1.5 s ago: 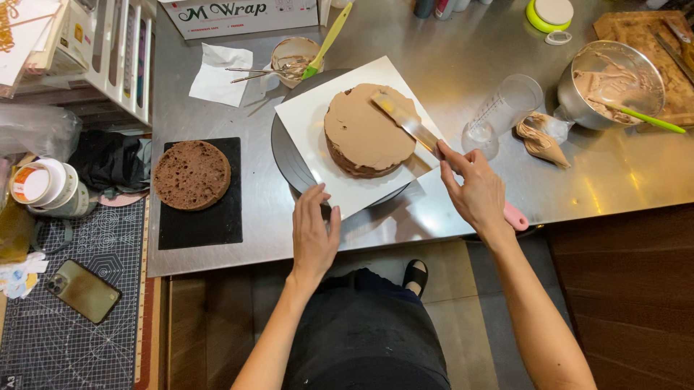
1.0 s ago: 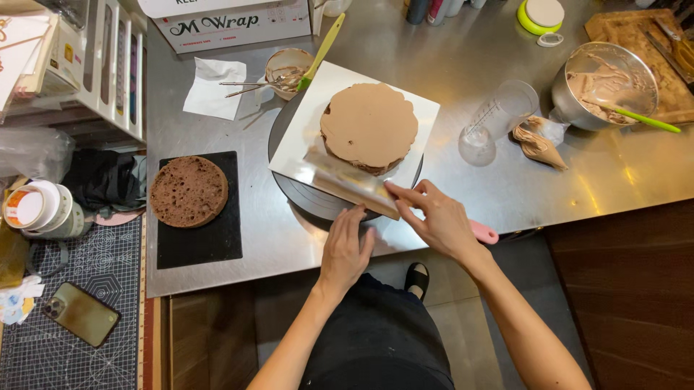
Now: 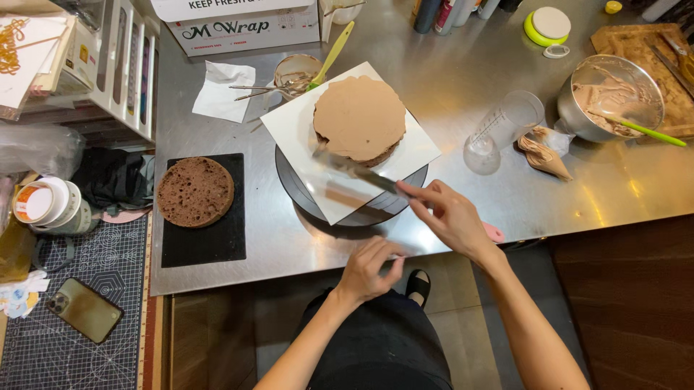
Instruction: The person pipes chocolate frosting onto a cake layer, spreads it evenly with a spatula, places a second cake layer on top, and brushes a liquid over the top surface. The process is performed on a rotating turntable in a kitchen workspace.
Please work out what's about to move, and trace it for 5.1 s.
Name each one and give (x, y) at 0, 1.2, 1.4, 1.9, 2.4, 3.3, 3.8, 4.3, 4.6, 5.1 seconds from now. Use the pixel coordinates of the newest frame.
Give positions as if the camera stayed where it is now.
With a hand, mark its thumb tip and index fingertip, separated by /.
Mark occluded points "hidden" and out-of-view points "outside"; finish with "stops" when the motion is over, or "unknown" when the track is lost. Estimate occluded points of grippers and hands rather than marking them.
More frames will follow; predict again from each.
pink-handled icing spatula: (399, 191) (410, 174) (410, 186) (421, 197) (422, 195) (412, 154) (449, 152) (417, 176) (446, 163) (453, 176)
chocolate-frosted cake base: (359, 119) (328, 151) (337, 158) (357, 159) (367, 151) (369, 140) (370, 156) (355, 159) (362, 163) (367, 154)
white square cake board: (351, 141) (335, 168) (345, 171) (355, 166) (361, 158) (357, 150) (367, 162) (359, 169) (368, 168) (364, 160)
left hand: (397, 257)/(395, 254) (301, 226)/(301, 222) (290, 224)/(286, 212) (348, 247)/(342, 231) (357, 250)/(338, 225) (395, 251)/(386, 219) (318, 224)/(319, 218) (286, 189)/(278, 166) (313, 213)/(291, 182) (335, 237)/(322, 212)
right hand: (413, 204)/(402, 184) (415, 183)/(409, 164) (418, 199)/(409, 181) (428, 211)/(418, 190) (429, 208)/(419, 188) (415, 165)/(407, 149) (453, 167)/(443, 147) (425, 186)/(409, 173) (452, 174)/(444, 157) (457, 188)/(450, 172)

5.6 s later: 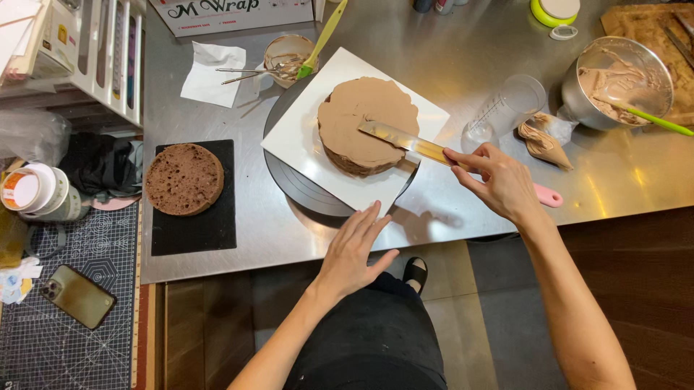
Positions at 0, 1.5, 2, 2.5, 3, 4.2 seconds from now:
pink-handled icing spatula: (451, 158) (416, 156) (422, 177) (436, 194) (449, 162) (620, 102)
chocolate-frosted cake base: (367, 125) (329, 120) (336, 142) (356, 140) (370, 133) (334, 112)
white square cake board: (356, 133) (329, 143) (343, 157) (355, 151) (362, 143) (364, 124)
round dark turntable: (342, 143) (348, 147) (347, 147) (344, 146) (345, 147) (365, 132)
left hand: (393, 252)/(383, 214) (324, 230)/(304, 202) (309, 241)/(301, 225) (300, 206)/(285, 181) (356, 240)/(344, 207) (460, 165)/(450, 144)
right hand: (455, 170)/(449, 153) (419, 168)/(413, 152) (428, 190)/(422, 173) (441, 208)/(433, 189) (450, 174)/(444, 155) (612, 100)/(634, 84)

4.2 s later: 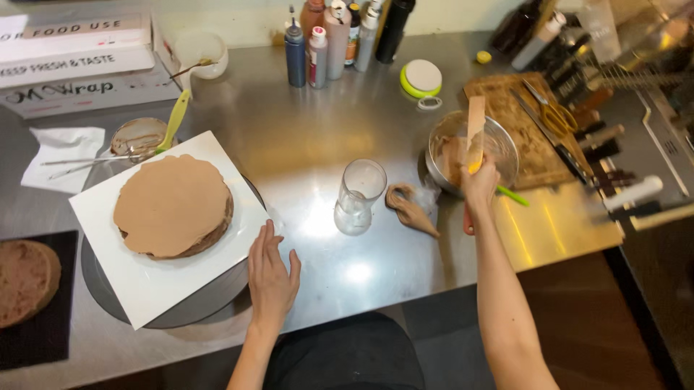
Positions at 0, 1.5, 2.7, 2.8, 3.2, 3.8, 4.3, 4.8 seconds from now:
pink-handled icing spatula: (474, 165) hidden hidden hidden (461, 154) stops
round dark turntable: (173, 233) (184, 237) (194, 239) stops
plain chocolate sponge layer: (22, 282) (22, 282) outside outside outside (14, 196) (146, 189) (155, 193)
left hand: (293, 252)/(278, 233) outside outside outside outside outside (92, 162)/(108, 155) (116, 172)/(115, 158)
right hand: (463, 165)/(478, 151) (239, 211)/(246, 196) outside outside outside (67, 188)/(50, 175) (172, 197)/(189, 185) (175, 200)/(194, 185)

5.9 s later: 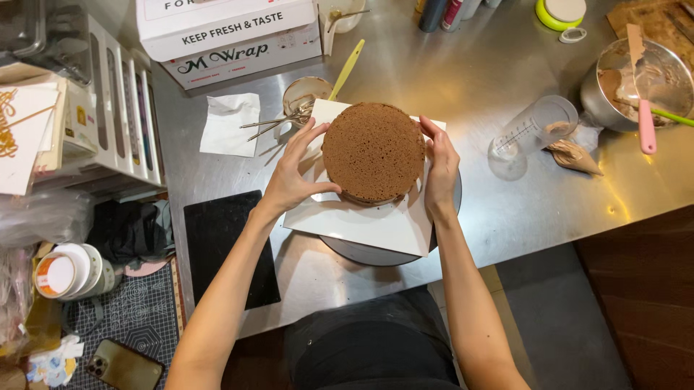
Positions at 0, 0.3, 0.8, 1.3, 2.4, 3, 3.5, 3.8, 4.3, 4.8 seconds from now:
plain chocolate sponge layer: (373, 152) (375, 153) (380, 157) (379, 176) (373, 166) (375, 163) (374, 162) (379, 164) (386, 169) (379, 165)
left hand: (341, 196)/(325, 126) (344, 190)/(328, 118) (342, 197)/(322, 125) (343, 181)/(323, 135) (350, 169)/(347, 125) (351, 215)/(327, 154) (368, 209)/(341, 163) (371, 222)/(362, 174) (363, 155)/(361, 115) (293, 145)/(274, 136)
right hand: (440, 135)/(425, 119) (449, 145)/(427, 131) (441, 132)/(424, 120) (390, 117)/(387, 101) (390, 139)/(380, 111) (430, 184)/(435, 162) (421, 192)/(418, 170) (407, 206)/(407, 170) (366, 169)/(367, 124) (380, 90)/(376, 73)

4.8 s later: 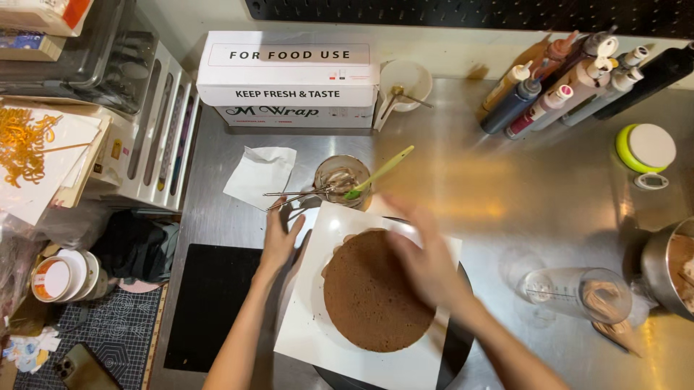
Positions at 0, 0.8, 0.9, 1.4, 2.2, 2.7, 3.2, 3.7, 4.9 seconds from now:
cup with metal beaters: (342, 182) (309, 168) (303, 196) (269, 255) (290, 258) (324, 274) (312, 258) (304, 251) (291, 239)
yellow-green pastry brush: (381, 172) (396, 174) (441, 193) (471, 304) (465, 342) (442, 308) (440, 317) (421, 295) (452, 344)
left hand: (300, 217)/(284, 199) (257, 176)/(259, 148) (240, 199)/(242, 168) (188, 273)/(198, 240) (213, 276)/(222, 245) (265, 289)/(268, 256) (250, 275)/(251, 241) (239, 275)/(241, 240) (222, 262)/(229, 227)
right hand: (393, 225)/(397, 195) (386, 163)/(389, 164) (444, 173)/(433, 179) (514, 302)/(494, 298) (480, 346)/(465, 337) (451, 294)/(437, 295) (450, 306)/(436, 301) (435, 282)/(419, 280) (474, 345)/(457, 340)

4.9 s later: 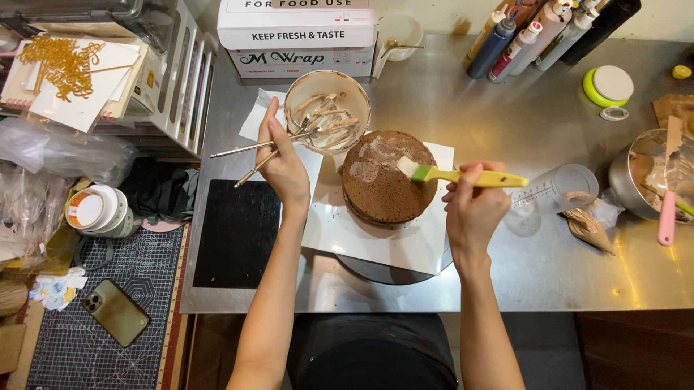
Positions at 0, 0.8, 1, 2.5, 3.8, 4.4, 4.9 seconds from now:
cup with metal beaters: (326, 112) (371, 112) (347, 114) (328, 127) (345, 122) (332, 126) (334, 124)
yellow-green pastry brush: (461, 177) (442, 132) (498, 167) (439, 225) (477, 215) (489, 215) (496, 174)
left hand: (273, 124)/(275, 104) (320, 125)/(320, 99) (292, 125)/(292, 101) (273, 139)/(276, 119) (290, 132)/(291, 111) (277, 138)/(280, 118) (278, 138)/(281, 117)
right hand: (478, 166)/(465, 174) (452, 111)/(441, 125) (533, 156)/(510, 162) (450, 217)/(444, 221) (500, 206)/(485, 211) (504, 205)/(488, 210) (512, 157)/(495, 166)

